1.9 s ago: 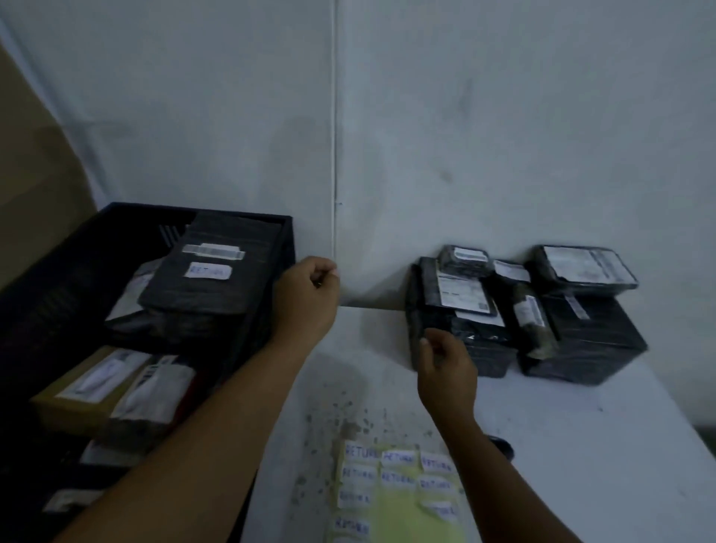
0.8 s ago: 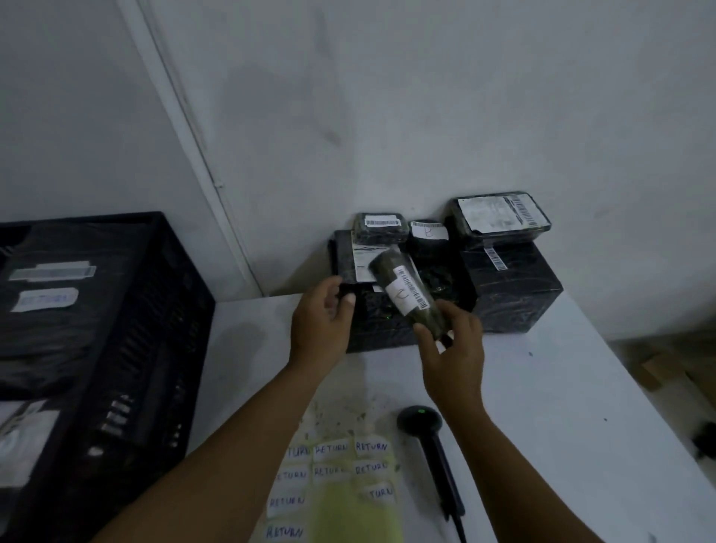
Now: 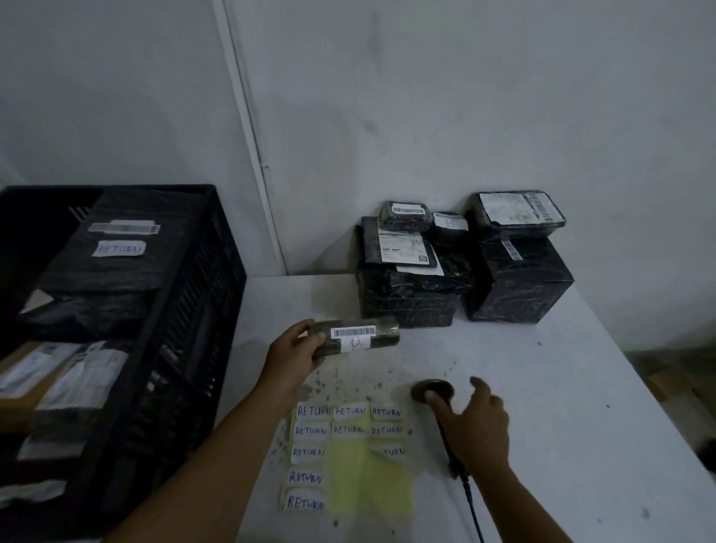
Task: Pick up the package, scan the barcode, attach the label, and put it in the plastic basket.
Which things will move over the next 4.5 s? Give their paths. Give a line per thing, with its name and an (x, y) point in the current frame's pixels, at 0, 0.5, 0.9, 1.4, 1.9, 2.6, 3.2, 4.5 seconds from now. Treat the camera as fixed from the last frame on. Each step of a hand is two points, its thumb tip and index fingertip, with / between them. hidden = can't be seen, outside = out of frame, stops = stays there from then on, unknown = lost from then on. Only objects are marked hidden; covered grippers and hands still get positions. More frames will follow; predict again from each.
cylindrical black-wrapped package: (354, 337) (336, 331) (334, 335) (328, 338) (327, 342) (329, 343) (320, 365) (323, 368)
black handheld barcode scanner: (442, 416) (422, 398) (389, 392) (392, 394) (391, 393) (394, 391) (448, 403) (451, 410)
left hand: (320, 334)/(316, 322) (309, 343)/(302, 327) (311, 350)/(302, 332) (304, 356)/(296, 337) (303, 360)/(300, 346) (302, 359)/(295, 344) (292, 367)/(281, 360) (327, 444)/(325, 413)
right hand: (427, 392)/(472, 379) (408, 418)/(417, 427) (373, 415)/(381, 414) (375, 418)/(385, 424) (376, 419)/(384, 423) (377, 416)/(385, 415) (439, 410)/(453, 410) (352, 422)/(352, 429)

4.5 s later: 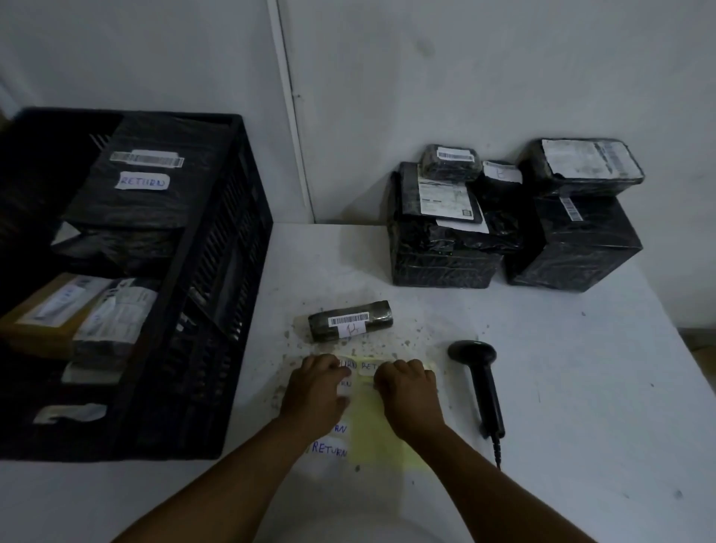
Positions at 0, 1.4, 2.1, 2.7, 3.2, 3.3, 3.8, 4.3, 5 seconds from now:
cylindrical black-wrapped package: (350, 321) (348, 317) (353, 296) (212, 227) outside (3, 304) (44, 298) hidden hidden
white RETURN label: (369, 382) (349, 311) (344, 291) (182, 225) outside outside (35, 290) hidden hidden
left hand: (352, 396)/(351, 365) (334, 315)/(326, 312) (325, 291)/(312, 278) (209, 262)/(181, 245) (4, 311)/outside (16, 324)/outside (65, 302)/(36, 289) (75, 219)/(68, 218) (406, 220)/(397, 218)
right hand: (378, 377)/(378, 383) (347, 310)/(375, 288) (388, 275)/(389, 274) (268, 159)/(273, 155) (108, 202)/(119, 177) (108, 211)/(120, 181) (113, 223)/(123, 204) (191, 220)/(185, 211) (459, 257)/(463, 244)

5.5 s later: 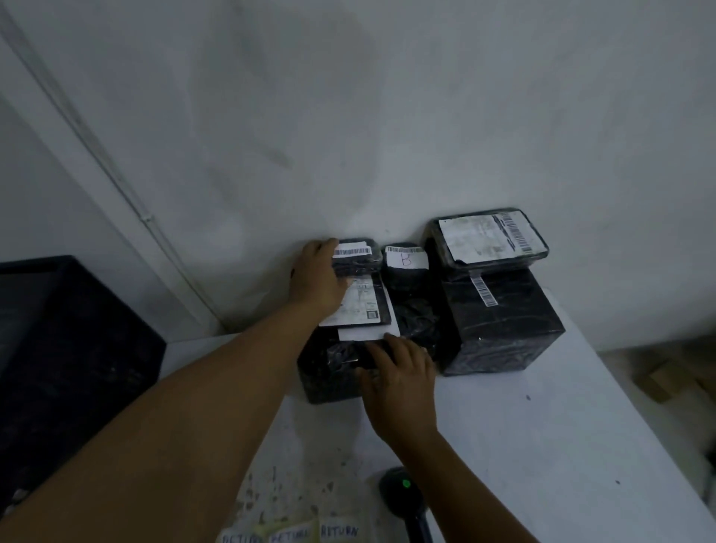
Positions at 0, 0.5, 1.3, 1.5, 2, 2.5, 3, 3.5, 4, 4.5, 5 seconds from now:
small rectangular black package: (351, 255) (332, 294) (279, 477) (282, 482) (283, 486) (284, 487) (285, 486) (286, 483) (277, 474) stops
black handheld barcode scanner: (411, 511) (411, 511) (415, 524) (389, 534) outside outside outside outside (419, 521) (424, 519) (428, 523)
left hand: (347, 279)/(333, 243) (321, 315)/(305, 281) (276, 503)/(266, 476) (273, 513)/(266, 478) (269, 527)/(263, 484) (272, 528)/(264, 485) (274, 530)/(263, 483) (271, 525)/(264, 480) (266, 510)/(254, 479) outside outside/(264, 536)
right hand: (362, 374)/(371, 348) (375, 381)/(391, 352) (395, 524)/(405, 542) outside outside outside outside outside outside/(419, 542) outside/(446, 518) outside/(284, 527)

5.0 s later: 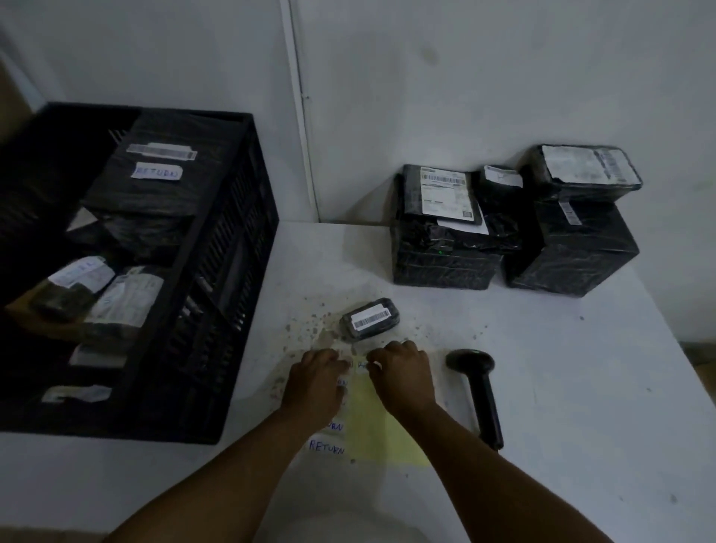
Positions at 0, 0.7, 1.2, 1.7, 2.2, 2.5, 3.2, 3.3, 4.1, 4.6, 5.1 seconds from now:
small rectangular black package: (370, 319) (370, 319) (370, 319) (370, 319) (364, 319) (365, 318) (368, 318) (370, 312) (205, 205) outside (27, 270)
white RETURN label: (367, 364) (368, 356) (387, 333) (369, 324) (363, 320) (366, 317) (368, 317) (371, 312) (198, 205) outside (29, 265)
left hand: (345, 383)/(350, 358) (336, 381)/(344, 359) (333, 366)/(337, 356) (359, 324)/(360, 327) (351, 317)/(351, 320) (348, 312)/(346, 320) (355, 317)/(349, 308) (355, 309)/(352, 305) (181, 224)/(184, 223) outside (25, 277)/(7, 293)
right hand: (368, 360)/(368, 353) (372, 357)/(367, 355) (392, 327)/(391, 327) (378, 321)/(382, 291) (376, 307)/(379, 291) (384, 302)/(380, 307) (389, 309)/(390, 307) (393, 305)/(395, 303) (252, 202)/(235, 190) (97, 228)/(95, 208) (103, 235)/(104, 224)

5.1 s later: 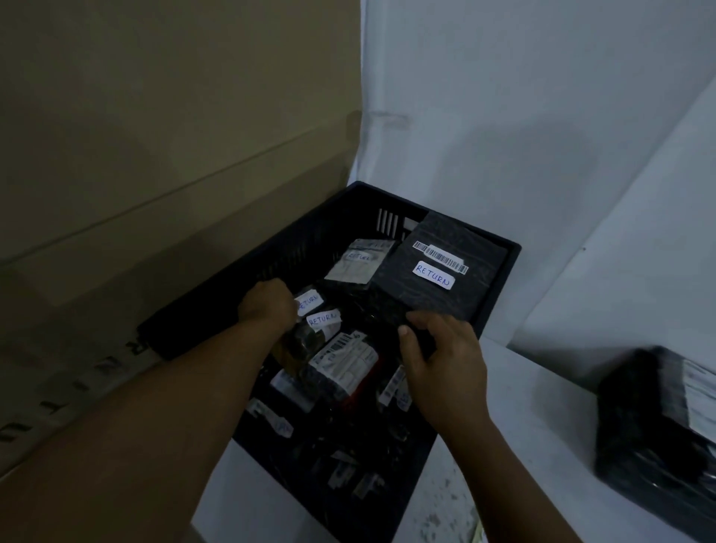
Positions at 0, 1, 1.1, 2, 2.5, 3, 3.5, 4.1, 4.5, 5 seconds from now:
small round black package: outside outside outside outside outside outside outside outside (573, 535) (566, 518)
white RETURN label: (308, 301) (292, 292) stops
left hand: (297, 306)/(280, 311) (568, 374)/(569, 366) (595, 404)/(596, 393) (681, 464)/(662, 431) (690, 453)/(679, 413) (674, 530)/(665, 522) (566, 530)/(574, 520) (556, 542)/(570, 523) (544, 523)/(534, 482) (535, 509)/(537, 482)
right hand: (405, 329)/(407, 319) (645, 486)/(646, 471) (696, 511)/(695, 496) outside outside outside outside outside outside outside

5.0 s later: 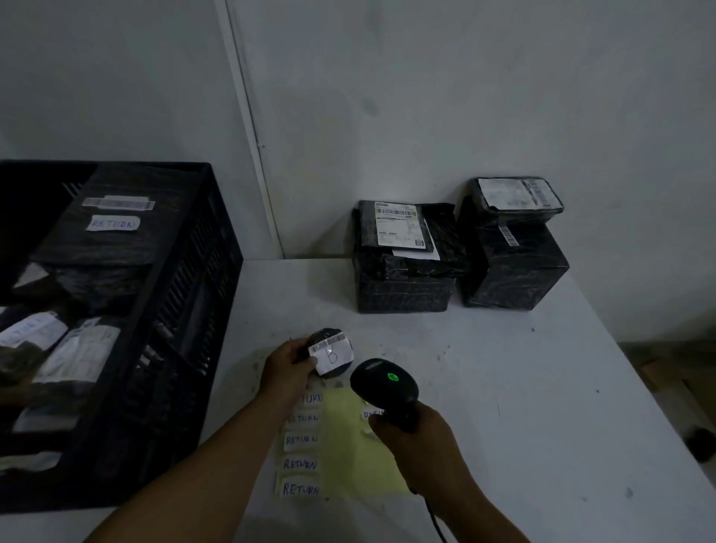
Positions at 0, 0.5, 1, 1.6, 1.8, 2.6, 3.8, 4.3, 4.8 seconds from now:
small round black package: (330, 353) (328, 350) (321, 350) (323, 351) (323, 351) (323, 351) (321, 349) (321, 351) (313, 319)
black handheld barcode scanner: (393, 397) (402, 393) (443, 393) (441, 392) (452, 408) stops
white RETURN label: (380, 435) (380, 435) (380, 435) (380, 435) (381, 438) (361, 379) (327, 359) (326, 359) (321, 323)
left hand: (313, 361)/(311, 343) (311, 358)/(311, 342) (302, 354)/(303, 343) (334, 407)/(333, 388) (355, 448)/(350, 414) (352, 364)/(359, 377) (312, 349)/(290, 340) (315, 356)/(313, 345) (301, 313)/(292, 304)
right hand: (374, 417)/(382, 426) (386, 417)/(396, 424) (435, 397)/(446, 398) (397, 418)/(415, 398) (375, 442)/(384, 428) (365, 385)/(363, 384) (324, 342)/(339, 327) (333, 341)/(334, 346) (336, 305)/(330, 307)

